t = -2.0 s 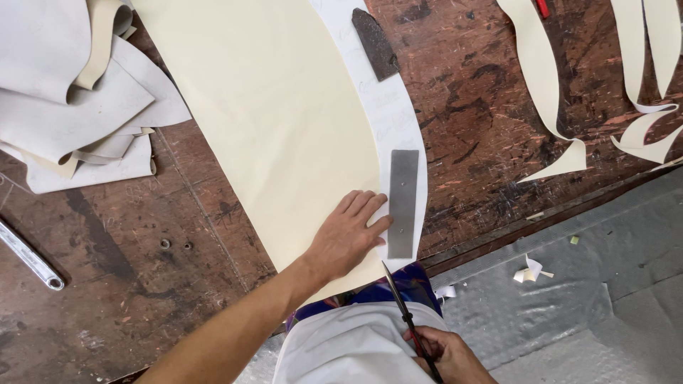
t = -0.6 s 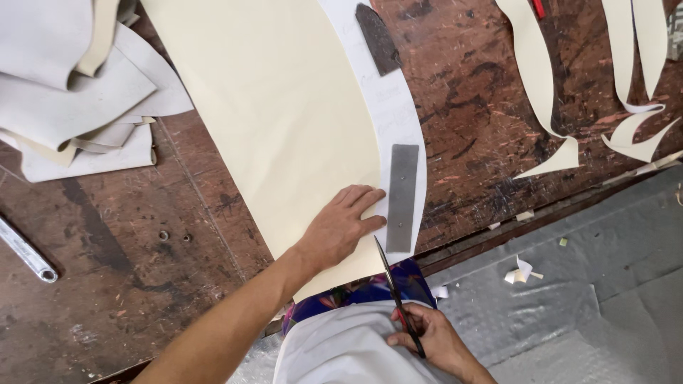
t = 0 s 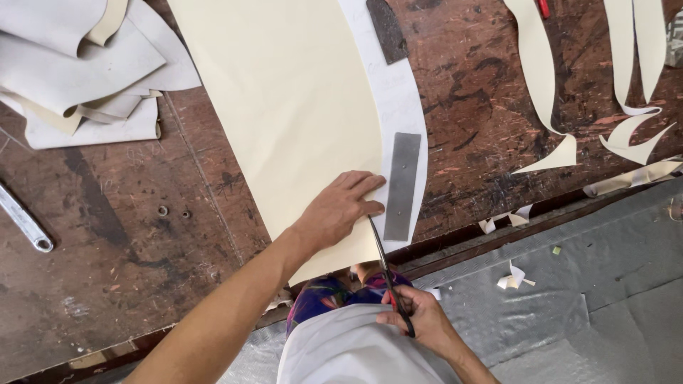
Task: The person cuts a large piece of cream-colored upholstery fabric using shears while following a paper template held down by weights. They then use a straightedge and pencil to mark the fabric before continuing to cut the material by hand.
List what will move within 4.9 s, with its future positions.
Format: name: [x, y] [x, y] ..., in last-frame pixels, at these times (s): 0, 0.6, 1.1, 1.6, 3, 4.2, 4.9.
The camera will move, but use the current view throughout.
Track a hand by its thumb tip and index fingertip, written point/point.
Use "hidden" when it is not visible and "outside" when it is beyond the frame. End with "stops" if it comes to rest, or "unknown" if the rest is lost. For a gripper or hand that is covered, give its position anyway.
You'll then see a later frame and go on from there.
red and black shears: [388, 281] [366, 290] [352, 269] [352, 267] [370, 247] [388, 203] [397, 180]
left hand: [360, 211]/[381, 211] [364, 227]/[376, 217] [377, 281]/[386, 239] [366, 274]/[383, 238] [385, 261]/[391, 226] [435, 176]/[426, 142] [438, 175]/[431, 145]
right hand: [376, 320]/[383, 309] [348, 318]/[353, 309] [326, 303]/[332, 302] [324, 301]/[333, 301] [342, 280]/[344, 281] [382, 260]/[391, 230] [393, 226]/[388, 217]

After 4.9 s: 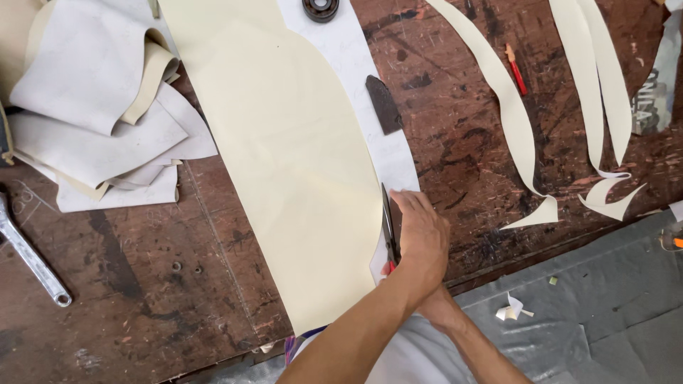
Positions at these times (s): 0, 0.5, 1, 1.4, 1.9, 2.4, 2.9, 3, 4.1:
red and black shears: [392, 240] [392, 235] [394, 231] [389, 212] [382, 193] [375, 174] [365, 149] [365, 144] [352, 105]
left hand: [429, 242]/[422, 214] [425, 246]/[424, 214] [369, 222]/[361, 208] [379, 230]/[366, 226] [371, 235]/[369, 233] [373, 232]/[370, 232] [373, 228]/[370, 230] stops
right hand: [389, 285]/[385, 275] [387, 278]/[389, 264] [385, 266]/[393, 261] [383, 249]/[389, 247] [377, 228]/[380, 226] [374, 210]/[377, 208] [366, 184]/[368, 187] [365, 179]/[367, 180] [359, 140]/[363, 141]

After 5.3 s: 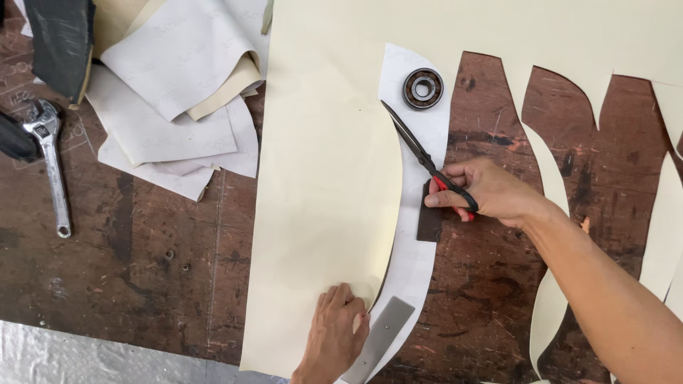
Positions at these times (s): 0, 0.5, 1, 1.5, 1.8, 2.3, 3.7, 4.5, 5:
red and black shears: [427, 162] [425, 158] [369, 174] [364, 165] [361, 160] [358, 140] [398, 315] [547, 309] [622, 368]
gray metal plate: [379, 339] [379, 339] [379, 339] [379, 339] [379, 339] [379, 339] hidden [515, 346] [579, 373]
dark pointed flat weight: [429, 217] [429, 217] [429, 217] [429, 217] [429, 217] [429, 217] [429, 217] [452, 237] [583, 318]
round ball bearing: [423, 89] [423, 89] [423, 89] [423, 89] [423, 89] [423, 89] [423, 89] [423, 89] [493, 84]
curved white template piece: [412, 235] [412, 235] [412, 235] [412, 235] [412, 235] [412, 235] [412, 235] [412, 235] [411, 185]
large cream fabric sheet: [326, 203] [322, 203] [294, 199] [293, 196] [293, 197] [286, 200] [338, 167] stops
left hand: [363, 318]/[360, 317] [346, 319]/[348, 321] [292, 302]/[286, 305] [294, 302]/[287, 305] [294, 302]/[287, 305] [293, 303]/[286, 305] [351, 318]/[359, 309] [453, 235]/[438, 189] [418, 265]/[408, 245]
right hand: [428, 205]/[434, 200] [432, 200]/[436, 195] [350, 204]/[356, 207] [345, 191]/[353, 197] [345, 185]/[353, 188] [346, 160]/[355, 166] [376, 308]/[415, 308] [517, 318]/[558, 295] [449, 118]/[462, 60]

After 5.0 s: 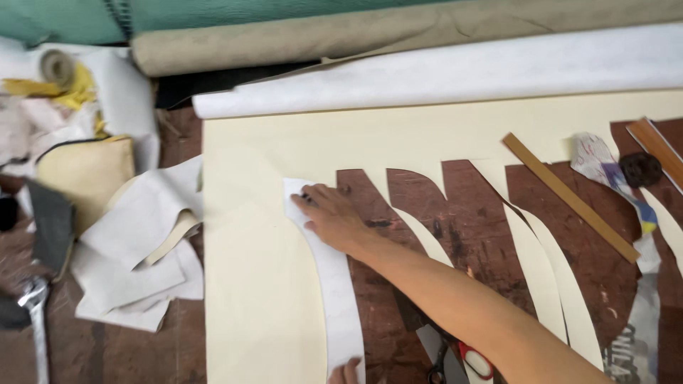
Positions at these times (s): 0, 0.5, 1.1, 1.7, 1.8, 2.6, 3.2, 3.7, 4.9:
round ball bearing: [309, 198] [377, 177] stops
curved white template piece: [339, 293] [312, 283] [334, 319] [357, 302] [356, 300] [360, 297] [360, 297] [360, 297] [331, 253]
red pencil with orange tip: [457, 280] [457, 280] [457, 280] [443, 346] outside outside outside outside outside
left hand: [373, 369]/[357, 352] [350, 364]/[337, 360] [311, 364]/[307, 368] outside outside outside outside outside/[353, 363] [342, 271]/[317, 269]
right hand: [308, 225]/[298, 194] [402, 209]/[400, 193] [488, 306]/[487, 294] [445, 361]/[436, 331] outside/[413, 383] outside outside outside outside

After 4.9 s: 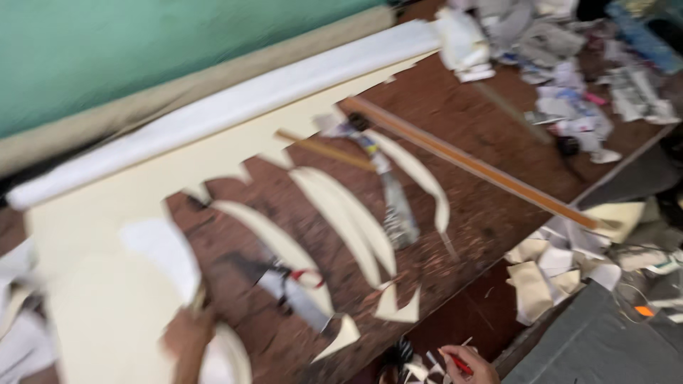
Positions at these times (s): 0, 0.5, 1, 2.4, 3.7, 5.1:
curved white template piece: [192, 293] [211, 237] [400, 145] [424, 48] [448, 46] hidden
red pencil with orange tip: [460, 363] [468, 237] [423, 112] [439, 97] [383, 184] outside
newspaper template strip: [384, 179] [384, 179] [384, 179] [384, 179] [372, 194] outside
left hand: [214, 307]/[192, 319] [196, 256]/[191, 250] [365, 201]/[367, 192] [366, 248]/[364, 248] [321, 319]/[323, 324] [144, 380]/[185, 358]
right hand: [450, 355]/[447, 346] [451, 243]/[443, 228] [407, 149]/[400, 121] [430, 106]/[424, 98] [369, 195]/[371, 187] outside

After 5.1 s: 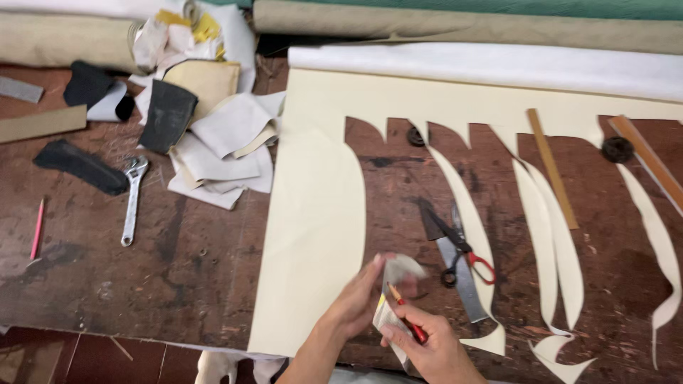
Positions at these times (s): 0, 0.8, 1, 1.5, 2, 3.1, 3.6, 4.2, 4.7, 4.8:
red pencil with orange tip: [409, 315] [349, 269] [352, 264] [348, 279] [344, 281] [349, 277] [341, 278] stops
newspaper template strip: [393, 299] [341, 260] [343, 257] [333, 228] [329, 230] [324, 221] stops
left hand: [376, 258]/[397, 260] [308, 197]/[314, 191] [324, 227]/[323, 210] [333, 198]/[328, 160] [329, 202]/[330, 165] [293, 310]/[297, 280] [300, 314]/[292, 282] [293, 322]/[292, 317] [288, 318]/[280, 313] [288, 316]/[284, 292]
right hand: [388, 331]/[387, 330] [335, 260]/[335, 261] [336, 259]/[337, 258] [326, 286]/[338, 272] [314, 302]/[328, 291] [325, 291]/[334, 290] [314, 303]/[330, 293] stops

